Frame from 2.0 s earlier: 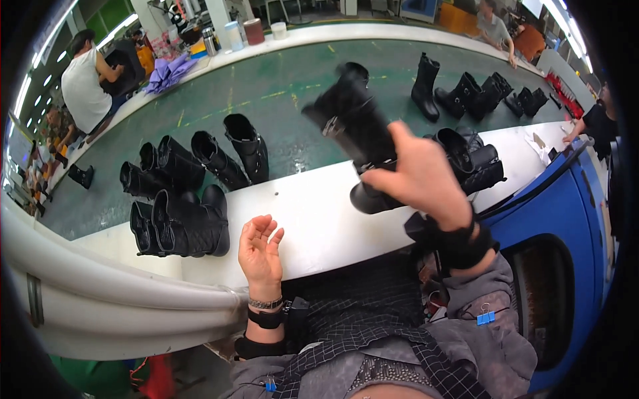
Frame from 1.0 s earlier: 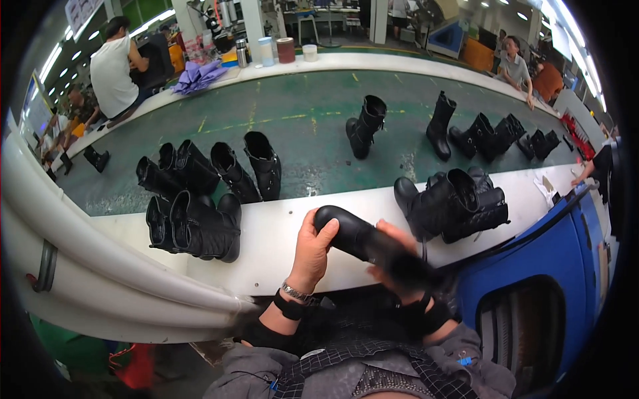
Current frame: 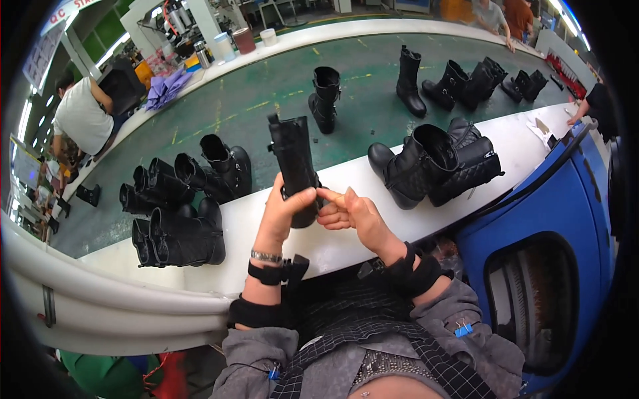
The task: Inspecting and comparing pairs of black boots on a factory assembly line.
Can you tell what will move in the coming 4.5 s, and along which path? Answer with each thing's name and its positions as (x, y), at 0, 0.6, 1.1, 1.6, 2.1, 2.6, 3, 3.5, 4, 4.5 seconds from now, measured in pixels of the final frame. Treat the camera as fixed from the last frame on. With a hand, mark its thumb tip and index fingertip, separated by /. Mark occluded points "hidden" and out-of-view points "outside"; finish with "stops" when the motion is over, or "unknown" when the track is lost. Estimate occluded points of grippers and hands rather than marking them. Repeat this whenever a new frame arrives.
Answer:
black buckled boot: (296, 170) (239, 135) (227, 155) stops
black quilted boot: (323, 100) (323, 100) (323, 100) (314, 112) (320, 164) (330, 152) (329, 164) (382, 209) (382, 207) (375, 212)
black quilted boot: (188, 235) (188, 235) (188, 235) (188, 235) (188, 235) (188, 235) (188, 235) (202, 224) (272, 234) (276, 240)
left hand: (313, 190)/(305, 172) (249, 131)/(241, 128) (307, 123)/(291, 96) (303, 85)/(295, 96) (294, 114)/(290, 116) (263, 236)/(254, 228) (226, 257)/(196, 262) (232, 231)/(210, 237) (275, 243)/(281, 225) (287, 253)/(293, 233)
right hand: (352, 187)/(323, 191) (346, 222)/(339, 219) (339, 229)/(332, 225) (342, 226)/(347, 199) (322, 230)/(344, 180) (330, 213)/(347, 178) (345, 217)/(352, 183) (374, 245)/(378, 212) (366, 230)/(368, 204) (364, 237)/(367, 207)

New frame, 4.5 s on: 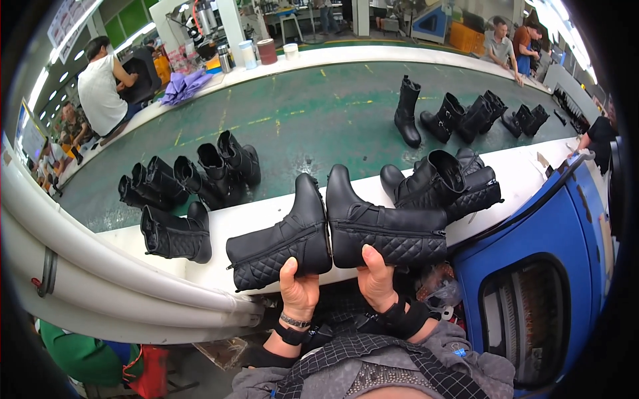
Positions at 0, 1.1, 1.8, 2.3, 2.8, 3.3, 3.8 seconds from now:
black quilted boot: (379, 224) (384, 225) (342, 223) stops
black quilted boot: (427, 182) (427, 182) (427, 182) (421, 180) (430, 198) (432, 200) (431, 179)
black quilted boot: (283, 242) (288, 241) (255, 248) (266, 245) (270, 244) (272, 244) (262, 244)
left hand: (290, 258)/(297, 240) (299, 261)/(302, 239) (279, 254)/(278, 243) (286, 254)/(275, 240) (289, 255)/(278, 241) (287, 254)/(277, 241) (277, 253)/(283, 244)
right hand: (366, 249)/(370, 222) (370, 252)/(374, 222) (355, 261)/(362, 234) (417, 199)/(425, 190) (446, 216)/(432, 207) (442, 222)/(432, 211) (433, 234)/(443, 226)

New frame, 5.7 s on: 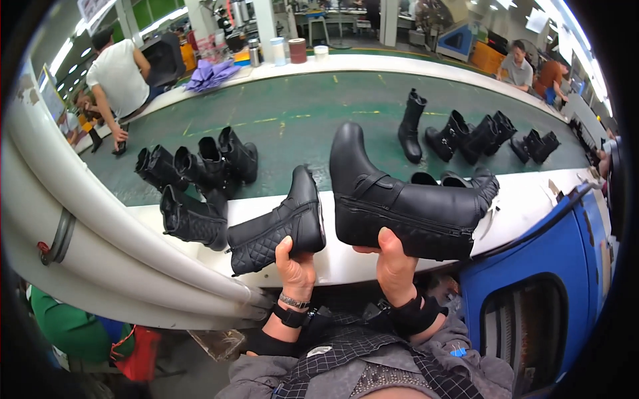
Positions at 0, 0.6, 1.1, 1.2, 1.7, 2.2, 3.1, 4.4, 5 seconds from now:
black quilted boot: (399, 204) (363, 191) (350, 196) (342, 189) (344, 187) (345, 195) (349, 194) (364, 203) (364, 203)
black quilted boot: (282, 229) (273, 232) (267, 232) (267, 231) (269, 230) (270, 231) (276, 229) (300, 252) (288, 259)
left hand: (286, 237)/(297, 221) (276, 245)/(282, 220) (273, 248)/(275, 224) (273, 248)/(276, 224) (280, 242)/(278, 221) (282, 246)/(276, 227) (287, 243)/(284, 223) (279, 255)/(300, 246) (294, 302)/(280, 287)
right hand: (378, 235)/(382, 207) (338, 226)/(344, 195) (343, 219)/(343, 200) (337, 216)/(338, 195) (354, 198)/(338, 196) (357, 211)/(342, 205) (360, 210)/(347, 203) (449, 252)/(450, 253) (485, 212)/(497, 200)

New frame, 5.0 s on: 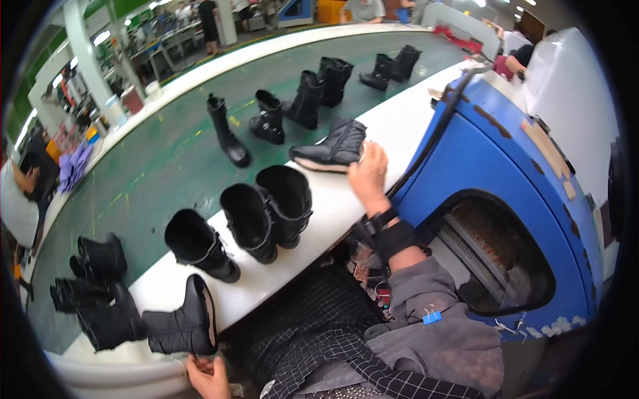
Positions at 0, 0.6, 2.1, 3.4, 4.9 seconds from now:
black quilted boot: (185, 321) (177, 319) (180, 319) (183, 316) (172, 326)
metal pliers: hidden (364, 168) (318, 290) (244, 302) (237, 310)
left hand: (213, 355)/(197, 347) (197, 320)/(178, 313) (218, 343)/(191, 305) (213, 339)/(188, 307) (207, 343)/(181, 317)
right hand: (356, 165)/(363, 146) (357, 188)/(371, 185) (338, 316)/(314, 300) (255, 321)/(251, 313) (254, 325)/(235, 305)

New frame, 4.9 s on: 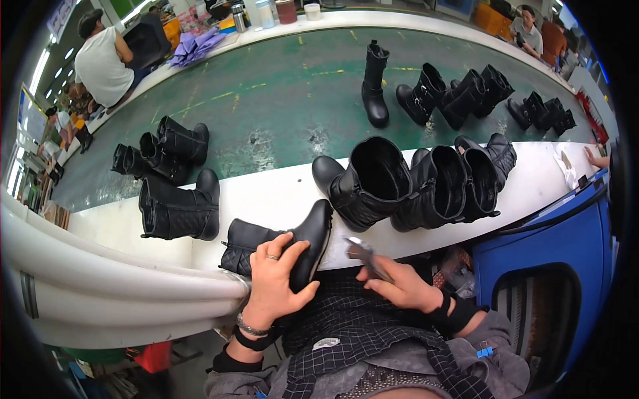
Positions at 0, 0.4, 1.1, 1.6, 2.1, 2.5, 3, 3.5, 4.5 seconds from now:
black quilted boot: (282, 244) (282, 244) (289, 236) (331, 212) (441, 174) (529, 120) (545, 62) (519, 42) (534, 98)
metal pliers: (367, 259) (502, 216) (469, 213) stops
left hand: (311, 279)/(302, 241) (318, 243)/(300, 223) (309, 245)/(287, 217) (324, 216)/(312, 187) (189, 234)/(209, 198) (256, 183)/(273, 176) (273, 111)/(288, 113) (277, 140)/(283, 142) (284, 144)/(292, 145)
right hand: (375, 282)/(367, 253) (488, 225)/(496, 206) (473, 248)/(479, 236) (351, 233)/(339, 199) (554, 160)/(503, 130) (604, 155)/(580, 118) (601, 112)/(579, 79) (562, 67)/(544, 50) (560, 117)/(553, 106)

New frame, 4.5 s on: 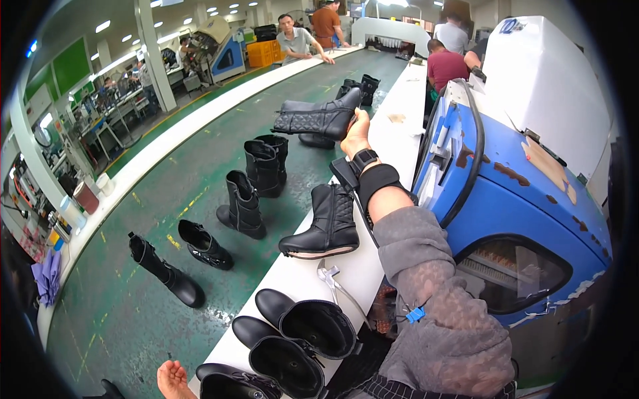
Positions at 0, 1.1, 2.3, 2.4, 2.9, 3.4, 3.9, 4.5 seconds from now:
black quilted boot: (319, 117) (349, 125) (356, 129) (356, 126) (356, 120) (463, 34) stops
left hand: (163, 367)/(169, 361) (168, 369)/(174, 363) (181, 365)/(182, 362) (181, 364)/(183, 362) (182, 366)/(184, 362) (182, 361)/(189, 359) (184, 357)/(189, 352) (184, 355)/(190, 349)
right hand: (358, 106)/(344, 104) (392, 134)/(393, 145) (385, 155)/(403, 142) (384, 155)/(403, 141) (380, 155)/(393, 139) (363, 165)/(366, 165) (352, 171)/(354, 174) (354, 180)/(357, 180)

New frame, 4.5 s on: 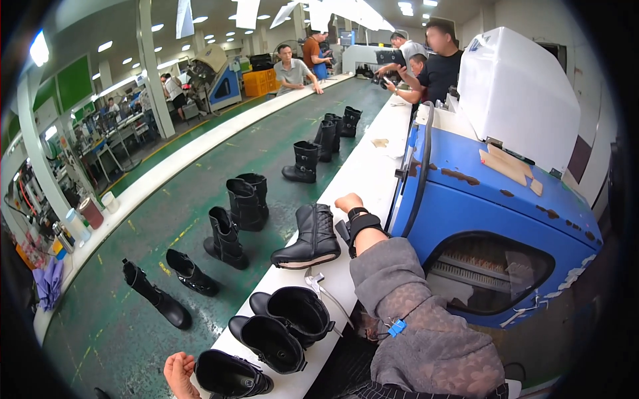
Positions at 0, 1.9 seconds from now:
right hand: (338, 203)/(342, 203) (316, 161)/(314, 152)

